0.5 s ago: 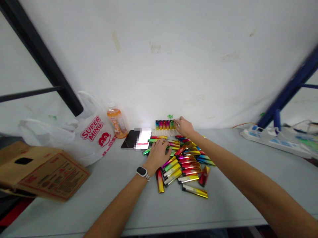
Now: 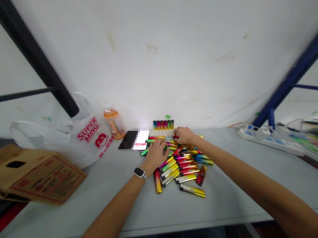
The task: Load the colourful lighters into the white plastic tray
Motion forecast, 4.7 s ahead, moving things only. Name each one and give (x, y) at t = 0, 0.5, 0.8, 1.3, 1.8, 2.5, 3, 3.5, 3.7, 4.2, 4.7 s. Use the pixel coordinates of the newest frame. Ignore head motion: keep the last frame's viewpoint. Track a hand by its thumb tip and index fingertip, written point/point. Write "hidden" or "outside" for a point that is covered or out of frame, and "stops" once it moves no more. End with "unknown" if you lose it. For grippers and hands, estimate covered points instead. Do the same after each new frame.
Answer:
red and gold lighter: (176, 136) (172, 133) (179, 133) (186, 139) (187, 140) (184, 140) (184, 140) (182, 134) (180, 135) (177, 124) (177, 124)
right hand: (176, 139)/(176, 136) (172, 131)/(171, 131) (181, 127)/(179, 128) (184, 130)/(182, 141) (184, 134)/(183, 142) (175, 138)/(181, 143) (177, 139)/(180, 143) (177, 136)/(178, 136) (180, 131)/(180, 129) (179, 124)/(177, 123) (179, 122)/(176, 122)

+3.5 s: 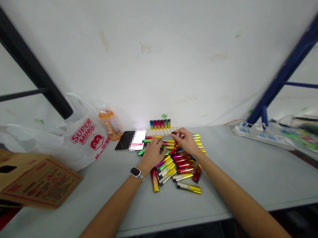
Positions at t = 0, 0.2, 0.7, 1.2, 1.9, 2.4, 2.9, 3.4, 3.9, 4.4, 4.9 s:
red and gold lighter: (176, 134) (176, 134) (173, 124) stops
green and gold lighter: hidden hidden hidden hidden hidden (167, 144) (168, 144) (164, 137) (163, 143) stops
left hand: (165, 148)/(164, 147) (165, 148)/(165, 147) (165, 148)/(164, 147) (165, 148)/(164, 147) (165, 148)/(164, 147) (163, 146)/(165, 145) (165, 147)/(165, 146) (166, 134)/(166, 135) (169, 138)/(165, 149) stops
right hand: (172, 135)/(174, 135) (175, 130)/(176, 128) (175, 123)/(173, 122) (175, 121)/(172, 122) (176, 127)/(171, 119) (174, 137)/(170, 134) (179, 143)/(174, 141) (181, 140)/(177, 141) (180, 142)/(177, 143) stops

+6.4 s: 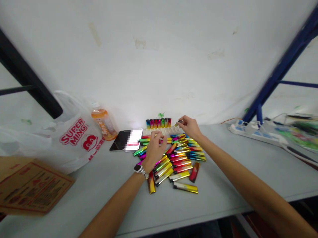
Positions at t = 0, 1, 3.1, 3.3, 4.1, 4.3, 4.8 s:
right hand: (177, 123)/(178, 123) (174, 123)/(173, 117) (171, 140)/(170, 146) (169, 142)/(169, 148) (168, 143)/(170, 150) (168, 144)/(169, 150) (168, 144)/(167, 148)

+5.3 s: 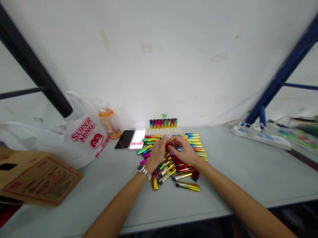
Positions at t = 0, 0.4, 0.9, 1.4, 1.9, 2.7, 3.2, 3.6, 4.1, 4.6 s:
red and gold lighter: (168, 145) (180, 132) (180, 123) stops
red and gold lighter: (151, 137) (151, 137) (151, 137) (151, 137) (151, 137) (151, 137) (151, 137) (159, 136) (162, 133) (157, 138)
left hand: (166, 135)/(166, 148) (165, 136)/(166, 143) (168, 140)/(167, 146) (168, 140)/(167, 147) (169, 140)/(166, 147) (165, 142)/(163, 148) (151, 142)/(151, 136) (160, 145)/(158, 137) (158, 139)/(157, 134) (163, 136)/(164, 138)
right hand: (169, 146)/(167, 144) (183, 127)/(185, 128) (177, 120)/(180, 120) (178, 119)/(179, 121) (180, 122)/(180, 122) (176, 130)/(177, 128) (155, 137)/(153, 136) (163, 137)/(161, 136) (166, 137)/(166, 137) (165, 141)/(168, 146)

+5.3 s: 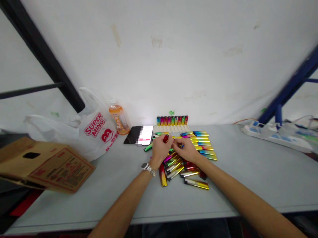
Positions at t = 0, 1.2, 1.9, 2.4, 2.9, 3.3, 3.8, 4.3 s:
red and gold lighter: (165, 139) (166, 139) (169, 144) (161, 122) (154, 121) stops
right hand: (172, 145)/(177, 151) (172, 146)/(177, 153) (169, 149)/(165, 145) (164, 123)/(167, 122) (153, 119)/(153, 118) (152, 119)/(153, 119) (156, 122)/(155, 119) (156, 124)/(155, 116)

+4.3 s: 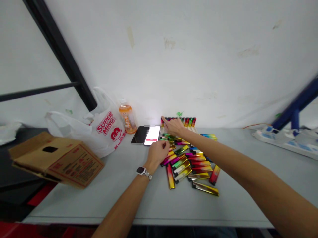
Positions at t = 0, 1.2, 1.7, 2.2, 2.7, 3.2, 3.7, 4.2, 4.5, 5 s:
green and gold lighter: hidden (196, 133) (198, 138) (199, 138) (198, 139) (196, 139) (195, 136) (194, 132) (182, 124) (179, 122)
left hand: (168, 142)/(167, 151) (177, 136)/(174, 145) (180, 139)/(175, 148) (182, 141)/(176, 149) stops
right hand: (165, 125)/(163, 117) (196, 130)/(192, 134) (199, 132)/(196, 142) (201, 129)/(197, 143) (198, 131)/(195, 143) (196, 132)/(194, 144) (196, 129)/(191, 133) (191, 134)/(192, 132) (184, 124)/(184, 123) (179, 120)/(178, 121)

